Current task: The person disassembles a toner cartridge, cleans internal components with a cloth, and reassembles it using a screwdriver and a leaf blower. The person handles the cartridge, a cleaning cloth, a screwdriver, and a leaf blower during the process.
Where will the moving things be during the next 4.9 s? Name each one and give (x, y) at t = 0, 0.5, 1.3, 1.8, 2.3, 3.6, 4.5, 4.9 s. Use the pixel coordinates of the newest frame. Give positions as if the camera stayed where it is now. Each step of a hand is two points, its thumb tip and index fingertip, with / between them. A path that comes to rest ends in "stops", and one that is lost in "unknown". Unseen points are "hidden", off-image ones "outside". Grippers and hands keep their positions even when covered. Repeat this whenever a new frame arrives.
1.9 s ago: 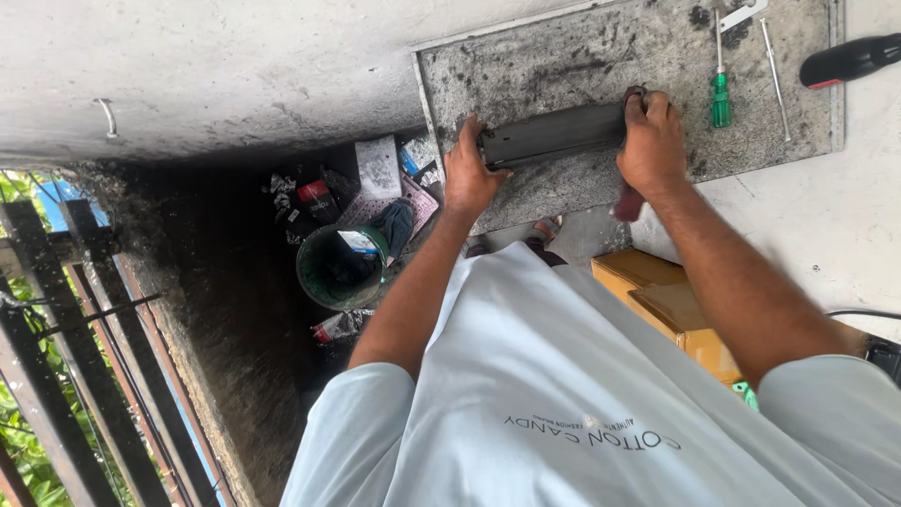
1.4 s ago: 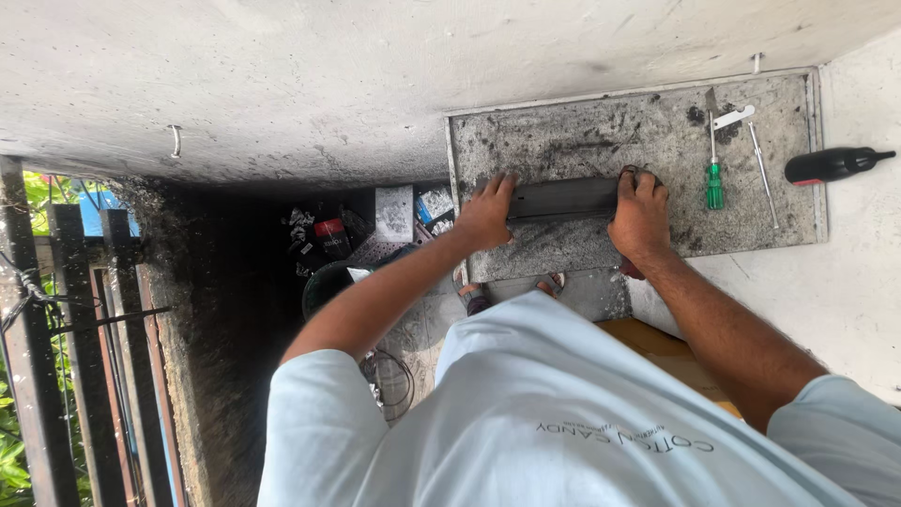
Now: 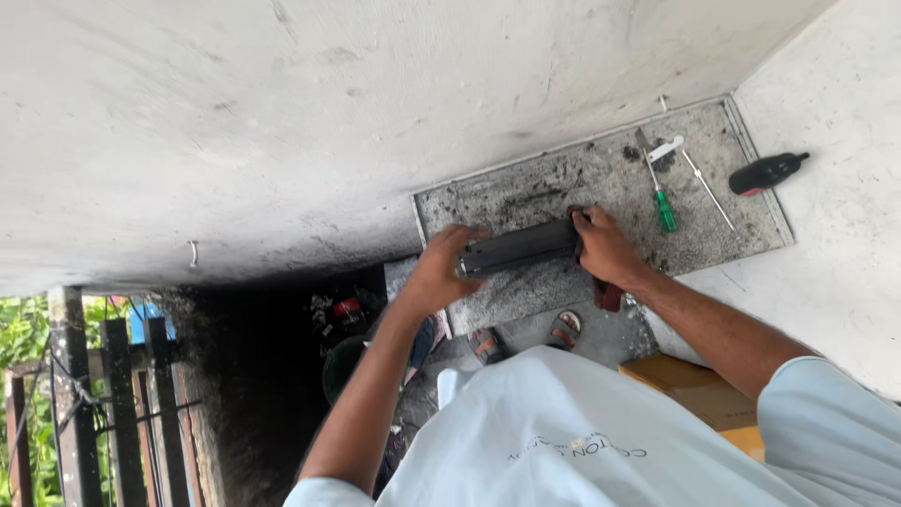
black toner cartridge: (520, 246) (537, 241) (551, 246) (531, 251) (530, 248) (550, 258) (572, 251) (542, 261)
maroon cleaning cloth: (607, 292) (545, 289) (514, 260) (635, 233) (558, 299) (628, 228) stops
left hand: (483, 288)/(487, 236) (474, 273)/(467, 240) (492, 266)/(487, 236) (485, 289)/(471, 246) (485, 287)/(471, 243) (504, 304)/(493, 264) (559, 269)/(539, 235) (544, 252)/(546, 235)
right hand: (586, 249)/(577, 215) (487, 264)/(479, 240) (499, 278)/(487, 245) (650, 216)/(652, 211) (581, 254)/(570, 232) (555, 269)/(535, 272) (594, 271)/(572, 252) (549, 296)/(566, 257)

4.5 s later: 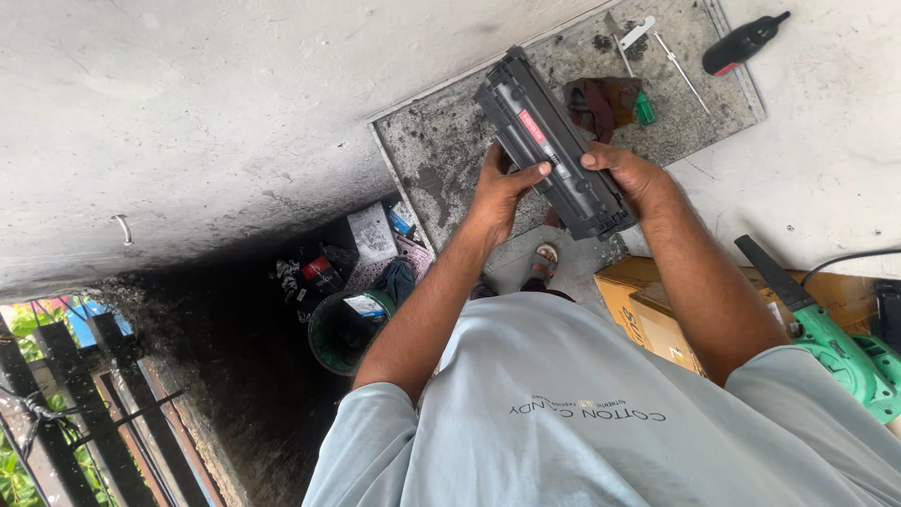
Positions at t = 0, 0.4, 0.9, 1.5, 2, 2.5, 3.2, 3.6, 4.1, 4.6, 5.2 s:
black toner cartridge: (556, 144) (526, 162) (510, 148) (523, 155) (525, 149) (430, 174) (306, 207) (210, 279) (245, 283) (242, 312) (130, 366)
green leaf blower: (845, 358) (845, 358) (845, 358) (845, 358) (778, 311) (886, 364) (731, 493) (615, 450) outside outside (615, 404)
left hand: (547, 164)/(517, 135) (526, 150)/(524, 135) (481, 125)/(498, 126) (506, 123)/(549, 108) (545, 109)/(559, 96) (485, 118)/(483, 105) (277, 208)/(284, 175) (177, 291)/(182, 273) (221, 294)/(208, 313) (215, 313)/(188, 360) (66, 405)/(89, 349)
right hand: (584, 159)/(555, 148) (539, 197)/(551, 153) (607, 214)/(602, 235) (841, 323)/(879, 330) (749, 320)/(745, 303) (816, 336)/(801, 323) (719, 425)/(684, 382) (680, 375)/(647, 326) (671, 402)/(638, 355) (571, 428)/(536, 383) (709, 320)/(668, 269)

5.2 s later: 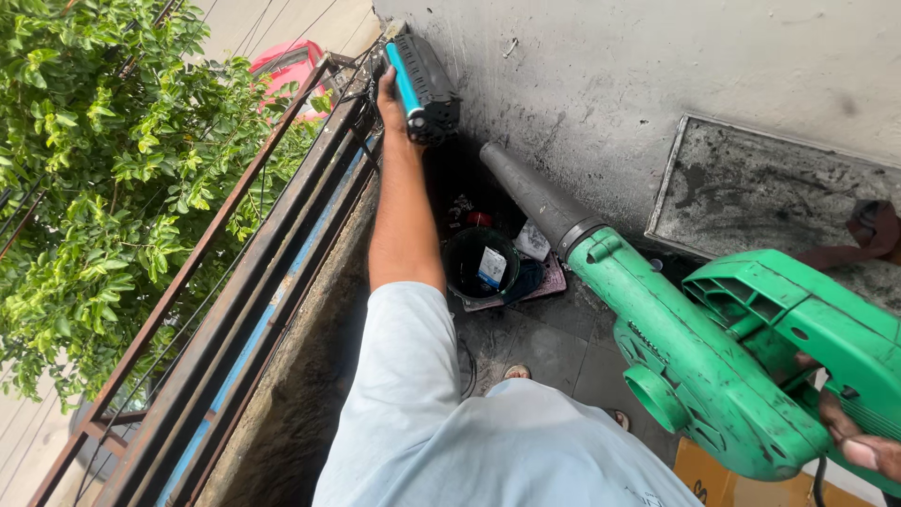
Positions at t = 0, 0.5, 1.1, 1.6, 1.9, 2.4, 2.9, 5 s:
black toner cartridge: (421, 87) (398, 105) (414, 104) (422, 110) (454, 106) (467, 100) (493, 119) hidden
green leaf blower: (732, 366) (708, 349) (677, 239) (704, 262) (699, 234) (710, 338) (814, 497) outside
left hand: (392, 65)/(415, 59) (363, 90)/(418, 68) (379, 98)/(429, 76) (389, 107)/(439, 91) (441, 96)/(451, 89) (461, 86)/(450, 82) (483, 101)/(496, 101) unknown
right hand: (807, 437)/(804, 381) (772, 404)/(757, 348) (758, 278)/(746, 236) (782, 309)/(770, 254) (777, 283)/(766, 229) (778, 379)/(765, 344) outside outside

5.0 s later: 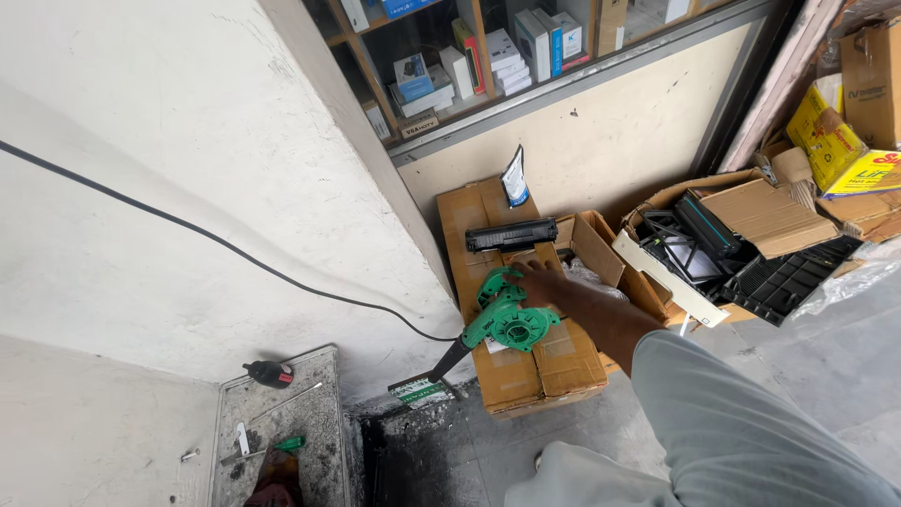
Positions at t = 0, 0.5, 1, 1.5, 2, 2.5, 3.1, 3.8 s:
green leaf blower: (510, 315) (617, 445) stops
right hand: (528, 311)/(511, 278) (532, 353)/(527, 331) outside/(477, 499) outside outside outside outside outside

